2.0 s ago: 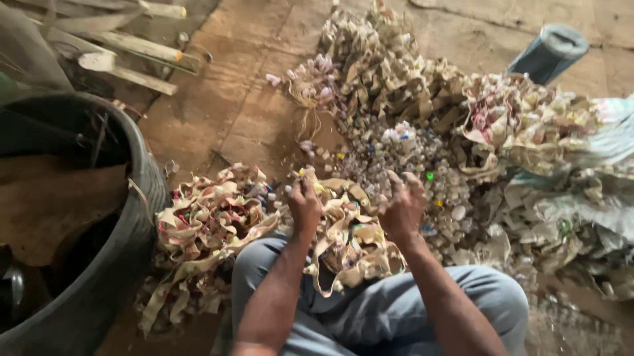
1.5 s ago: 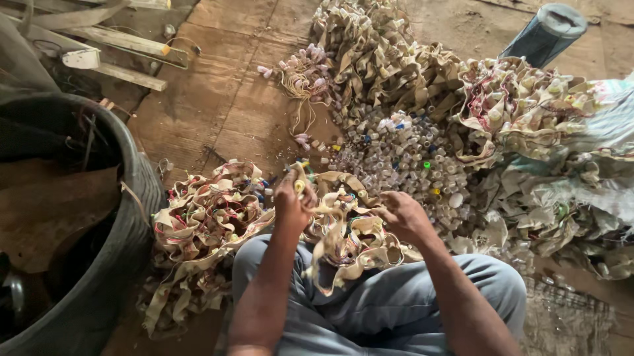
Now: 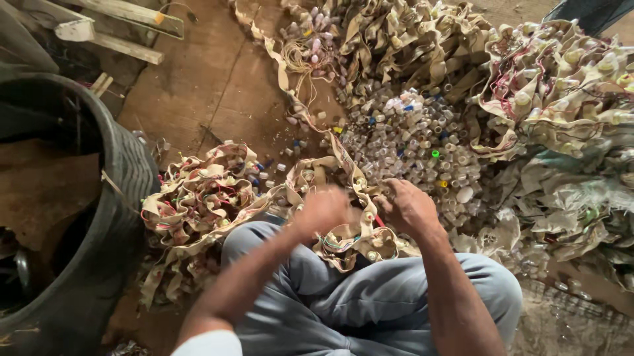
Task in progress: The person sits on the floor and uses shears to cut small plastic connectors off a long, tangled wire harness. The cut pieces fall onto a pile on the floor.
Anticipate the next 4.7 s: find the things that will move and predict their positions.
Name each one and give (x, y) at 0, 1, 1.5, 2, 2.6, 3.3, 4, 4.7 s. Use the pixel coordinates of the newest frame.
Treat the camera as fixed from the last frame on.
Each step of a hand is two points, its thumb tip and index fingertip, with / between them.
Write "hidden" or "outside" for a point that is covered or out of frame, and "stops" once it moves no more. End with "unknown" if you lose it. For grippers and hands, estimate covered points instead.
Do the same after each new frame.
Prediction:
red-handled shears: (375, 218) (375, 218) (375, 218) (375, 218) (375, 218) (347, 224) (344, 229) (326, 225)
long beige wire harness strip: (332, 163) (312, 170) (305, 150) (309, 103) (298, 151) (290, 176) (293, 186) (298, 171)
left hand: (352, 215)/(335, 208) (331, 192)/(326, 192) (298, 134)/(309, 127) (240, 32)/(262, 35) (303, 123)/(306, 119) (307, 186)/(305, 170) (310, 178)/(312, 182) (320, 171)/(325, 176)
right hand: (378, 199)/(386, 183) (377, 197)/(383, 181) (375, 195)/(379, 176) (343, 190)/(336, 177) (309, 287)/(304, 281) (352, 214)/(361, 215) (359, 218)/(358, 227) (343, 239)/(339, 232)

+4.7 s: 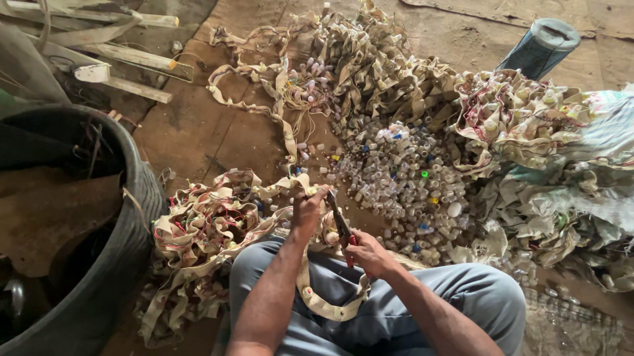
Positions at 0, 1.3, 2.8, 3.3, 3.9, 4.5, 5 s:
red-handled shears: (342, 226) (342, 226) (355, 219) (362, 204) (357, 218) (352, 219) (357, 215)
long beige wire harness strip: (304, 188) (304, 187) (307, 187) (319, 199) (319, 194) (307, 194) (313, 192)
left hand: (324, 186)/(328, 192) (318, 186)/(323, 197) (323, 197)/(325, 201) (330, 223)/(332, 222) (311, 191)/(320, 184) (313, 187)/(314, 187) (316, 190)/(323, 192)
right hand: (346, 251)/(342, 245) (350, 250)/(347, 240) (349, 221)/(350, 234) (355, 216)/(356, 212) (343, 228)/(344, 222) (350, 220)/(347, 225) (354, 225)/(351, 227)

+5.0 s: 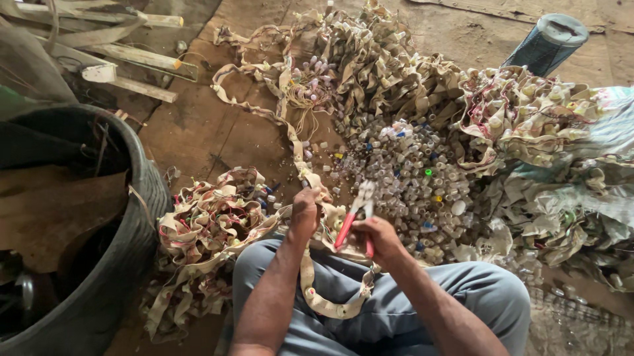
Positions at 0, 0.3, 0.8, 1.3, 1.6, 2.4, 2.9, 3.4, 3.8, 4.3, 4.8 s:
red-handled shears: (359, 211) (367, 197) (368, 190) (368, 194) (360, 204) (347, 220) (346, 220) (362, 208) (362, 204) (354, 219) (354, 219)
long beige wire harness strip: (315, 188) (328, 186) (324, 185) (323, 188) (317, 188) (310, 183) (316, 181) (312, 181) (324, 183) stops
left hand: (318, 187)/(325, 188) (340, 196)/(343, 202) (344, 200)/(346, 201) (343, 205)/(341, 202) (333, 199)/(333, 196) (323, 188)/(322, 184) (320, 195)/(325, 189) (327, 190)/(324, 186) (338, 198)/(333, 201) (335, 199)/(328, 201) (337, 205)/(328, 207)
right hand: (356, 221)/(353, 223) (350, 209)/(359, 201) (354, 207)/(365, 194) (355, 203)/(363, 196) (355, 207)/(357, 206) (354, 240)/(344, 216) (356, 243)/(348, 217) (354, 212)/(356, 226) (358, 213)/(355, 217) (349, 234)/(351, 230) (354, 237)/(350, 222)

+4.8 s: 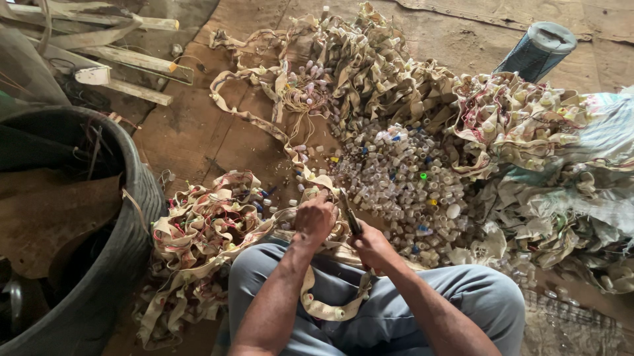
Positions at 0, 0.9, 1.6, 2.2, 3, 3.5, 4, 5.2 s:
red-handled shears: (353, 222) (353, 215) (353, 216) (346, 217) (341, 209) (343, 207) (346, 208) (368, 200)
left hand: (336, 208)/(327, 211) (320, 191)/(327, 197) (321, 197)/(327, 198) (312, 186)/(315, 186) (303, 182)/(306, 178) (308, 187)/(311, 182) (306, 188)/(308, 185) (314, 188)/(317, 185)
right hand: (353, 240)/(349, 226) (347, 224)/(345, 229) (350, 225)/(346, 225) (347, 235)/(346, 236) (354, 234)/(351, 219) (354, 230)/(353, 219) (358, 230)/(356, 215) (364, 212)/(357, 221)

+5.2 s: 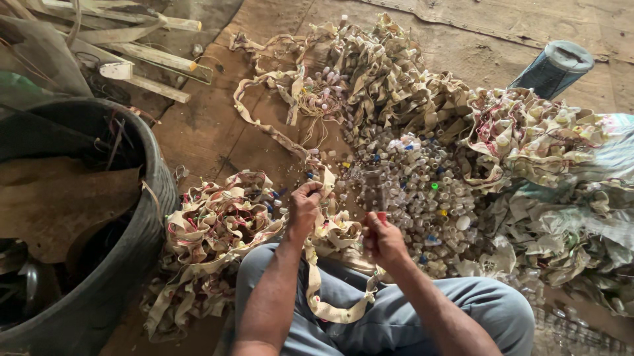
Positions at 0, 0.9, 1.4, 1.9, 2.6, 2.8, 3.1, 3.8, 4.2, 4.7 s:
red-handled shears: (375, 206) (353, 212) (353, 210) (352, 212) (348, 212) (348, 214) (354, 219) (351, 221) (351, 218) (355, 214)
right hand: (372, 217)/(364, 226) (358, 238)/(352, 227) (363, 226)/(368, 212) (364, 229)/(368, 212) (361, 232)/(364, 215) (361, 232)/(362, 216) (364, 235)/(364, 221) (360, 244)/(356, 230) (348, 239)/(351, 238) (350, 229)/(353, 242)

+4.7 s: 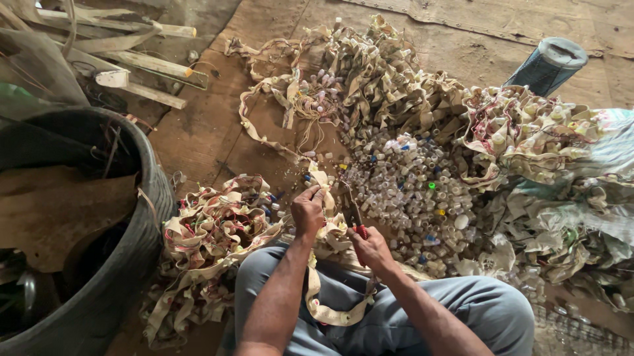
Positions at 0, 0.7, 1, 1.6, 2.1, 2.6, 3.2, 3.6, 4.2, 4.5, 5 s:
red-handled shears: (354, 215) (350, 218) (349, 217) (350, 217) (365, 218) (355, 223) (364, 211) (364, 209) (354, 212) (345, 230) (347, 230)
long beige wire harness strip: (321, 187) (319, 183) (320, 183) (321, 183) (330, 198) (328, 203) (322, 191) (325, 192) (323, 195) (319, 192) (323, 185)
left hand: (323, 188)/(319, 185) (322, 189)/(318, 184) (324, 191)/(321, 186) (325, 191)/(323, 187) (334, 209)/(333, 202) (329, 202)/(337, 202) (323, 192)/(328, 196) (320, 188)/(327, 188) (323, 197)/(319, 195) (319, 190)/(320, 199) (323, 184)/(328, 181)
right hand: (349, 229)/(352, 242) (360, 243)/(355, 237) (360, 243)/(353, 234) (357, 239)/(354, 237) (356, 219)/(354, 220) (345, 240)/(347, 234) (363, 228)/(361, 223) (374, 231)/(371, 208) (371, 231)/(367, 212) (346, 245)/(344, 240) (349, 242)/(345, 238)

